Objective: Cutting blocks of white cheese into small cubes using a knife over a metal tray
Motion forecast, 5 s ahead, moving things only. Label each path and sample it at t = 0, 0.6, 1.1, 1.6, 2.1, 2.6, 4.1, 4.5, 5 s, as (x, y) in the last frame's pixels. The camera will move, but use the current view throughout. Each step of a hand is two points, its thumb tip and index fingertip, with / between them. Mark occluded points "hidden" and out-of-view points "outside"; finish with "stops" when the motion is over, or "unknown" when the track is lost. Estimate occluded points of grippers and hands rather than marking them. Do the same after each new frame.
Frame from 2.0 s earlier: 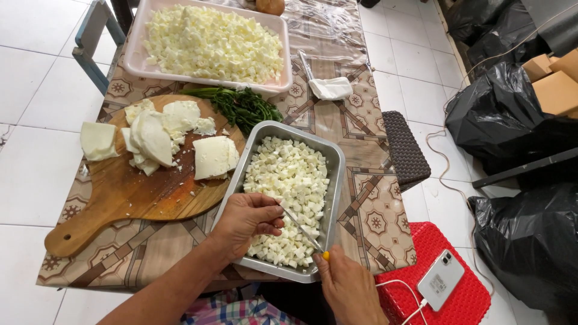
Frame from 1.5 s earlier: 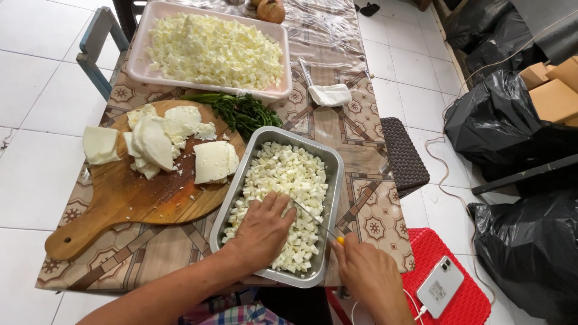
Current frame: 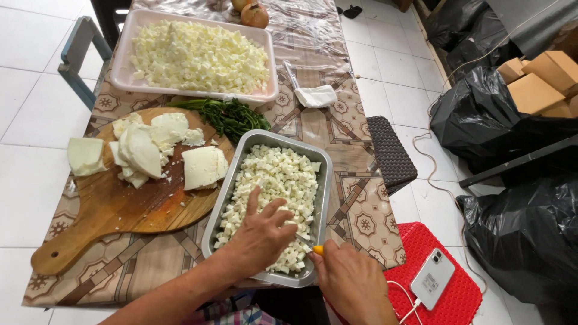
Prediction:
yellow-handled knife: (307, 245) (339, 248) (315, 239) (312, 236) (303, 233) (302, 235) (303, 217) stops
white cheese slab: (203, 166) (203, 166) (203, 166) (203, 166) (206, 166) (201, 165) (275, 205) (278, 208) (278, 208)
left hand: (289, 235)/(288, 237) (308, 170)/(309, 172) (298, 167)/(306, 173) (209, 175)/(208, 145) (207, 172)/(189, 148) (202, 163)/(195, 154) (244, 153)/(311, 171) (246, 155)/(315, 172) (261, 169)/(305, 165)
right hand: (308, 256)/(330, 264) (336, 254)/(351, 269) (325, 257)/(342, 269) (320, 252)/(336, 268) (313, 254)/(333, 271) (310, 253)/(330, 273) (306, 250)/(317, 258) (306, 247)/(316, 258) (306, 241)/(310, 251)

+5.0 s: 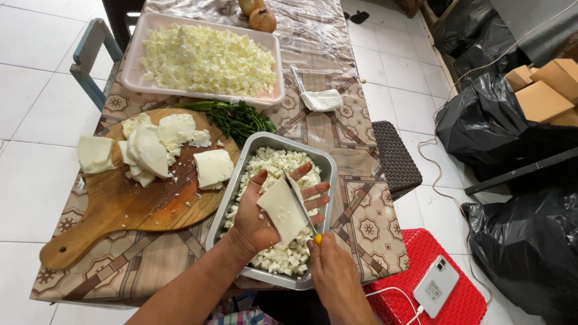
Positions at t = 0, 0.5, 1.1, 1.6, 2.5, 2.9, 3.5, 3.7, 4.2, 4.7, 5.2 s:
yellow-handled knife: (306, 215) (308, 209) (306, 218) (302, 220) (297, 224) (300, 221) (295, 227) (289, 225) (290, 227) (291, 220) (307, 217)
left hand: (267, 169)/(311, 166) (262, 166)/(314, 170) (267, 164)/(320, 180) (278, 177)/(315, 175) (273, 175)/(314, 182) (277, 172)/(317, 180) (274, 170)/(315, 178) (270, 168)/(316, 182) (273, 167)/(318, 178) (249, 161)/(312, 182) (267, 169)/(321, 180)
right hand: (310, 242)/(313, 252) (312, 241)/(318, 258) (310, 243)/(320, 250) (308, 248)/(316, 262) (301, 249)/(300, 259) (307, 249)/(312, 263) (301, 253)/(309, 268) (293, 249)/(297, 256) (297, 255)/(304, 268) (295, 252)/(303, 266) (276, 237)/(307, 201)

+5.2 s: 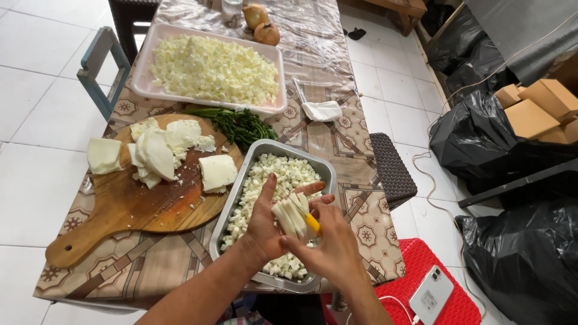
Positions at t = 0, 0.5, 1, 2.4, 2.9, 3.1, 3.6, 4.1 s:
yellow-handled knife: (311, 220) (290, 188) (298, 183) (244, 252) (257, 229) (302, 197) (299, 234) (298, 238)
white cheese slab: (293, 216) (290, 218) (296, 221) (275, 259) (267, 245) (264, 222) (257, 212) (254, 212)
left hand: (273, 173)/(324, 184) (276, 185)/(312, 203) (275, 194)/(311, 213) (280, 212)/(304, 222) (271, 212)/(300, 208) (257, 206)/(295, 192) (246, 195)/(282, 182) (242, 205)/(283, 178)
right hand: (281, 238)/(310, 205) (277, 233)/(287, 225) (287, 229)/(288, 226) (284, 267)/(280, 244) (294, 245)/(286, 227) (304, 229)/(303, 240) (302, 271)/(308, 271) (298, 274)/(310, 277)

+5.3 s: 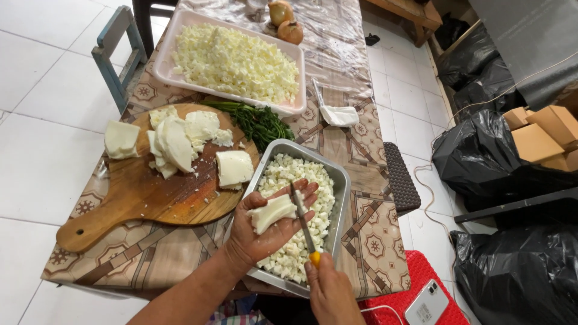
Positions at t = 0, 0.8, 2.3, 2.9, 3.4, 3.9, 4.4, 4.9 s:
white cheese slab: (274, 212) (278, 213) (287, 215) (290, 220) (290, 219) (289, 219) (292, 222) (296, 217)
left hand: (268, 202)/(304, 182) (274, 204)/(307, 183) (288, 200)/(321, 188) (294, 205)/(322, 185) (292, 203)/(326, 188) (291, 205)/(326, 187) (292, 209)/(336, 192) (294, 183)/(336, 189)
right hand: (308, 265)/(310, 274) (311, 264)/(314, 272) (313, 271)/(323, 281) (314, 269)/(322, 284) (312, 274)/(321, 287) (308, 269)/(315, 282) (308, 274)/(316, 286) (312, 268)/(319, 281)

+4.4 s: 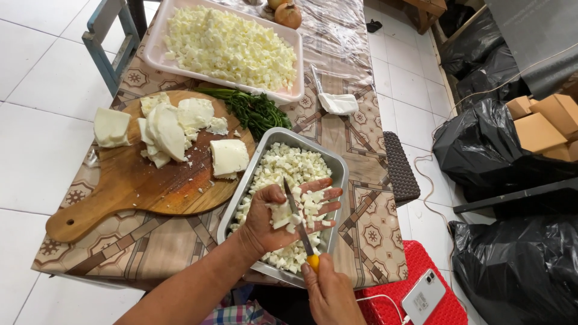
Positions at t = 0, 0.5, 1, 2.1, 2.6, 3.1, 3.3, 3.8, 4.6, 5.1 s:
yellow-handled knife: (301, 230) (304, 226) (299, 232) (308, 234) (304, 231) (311, 229) (304, 230) (332, 220) (337, 220) (330, 222)
white cheese slab: (286, 213) (291, 208) (300, 211) (304, 207) (308, 211) (314, 208) (313, 209) hidden hidden hidden
left hand: (286, 200)/(333, 182) (288, 173)/(333, 180) (295, 174)/(337, 187) (296, 175)/(336, 180) (307, 176)/(342, 187) (303, 172)/(341, 181) (304, 172)/(342, 182) (318, 179)/(323, 172) (317, 182)/(319, 162) (249, 159)/(252, 135)
right hand: (303, 266)/(312, 277) (307, 260)/(314, 273) (300, 266)/(306, 273) (309, 260)/(317, 271) (309, 261)/(313, 279) (314, 259)/(317, 279) (307, 261)/(305, 276) (333, 253)/(322, 266) (341, 257)/(337, 262) (336, 256)/(331, 264)

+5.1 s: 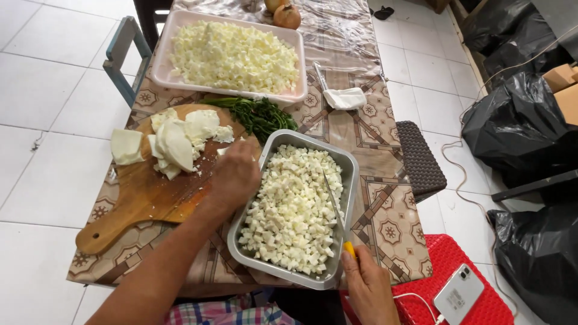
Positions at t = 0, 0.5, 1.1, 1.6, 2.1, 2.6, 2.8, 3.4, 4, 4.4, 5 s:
yellow-handled knife: (339, 219) (333, 224) (323, 224) (331, 222) (331, 218) (338, 217) (332, 218) (330, 220) (328, 214) stops
white cheese slab: (222, 152) (251, 154) (225, 148) (256, 175) (305, 193) (317, 200) (316, 201) (315, 206) (312, 204) (307, 201) (304, 199)
left hand: (254, 162)/(255, 139) (257, 160)/(239, 149) (224, 142)/(226, 151) (241, 155)/(293, 135) (283, 159)/(330, 159) (288, 164)/(336, 166) (290, 165)/(340, 168) (295, 168)/(346, 173) (299, 171)/(342, 179) (292, 168)/(340, 171) (295, 166)/(340, 171)
right hand: (346, 254)/(343, 262) (340, 255)/(338, 268) (332, 258)/(336, 270) (338, 257)/(332, 264) (335, 255)/(338, 269) (341, 254)/(340, 267) (336, 255)/(338, 269) (331, 252)/(335, 265) (327, 248)/(330, 262) (332, 248)/(335, 269) (332, 244)/(333, 270)

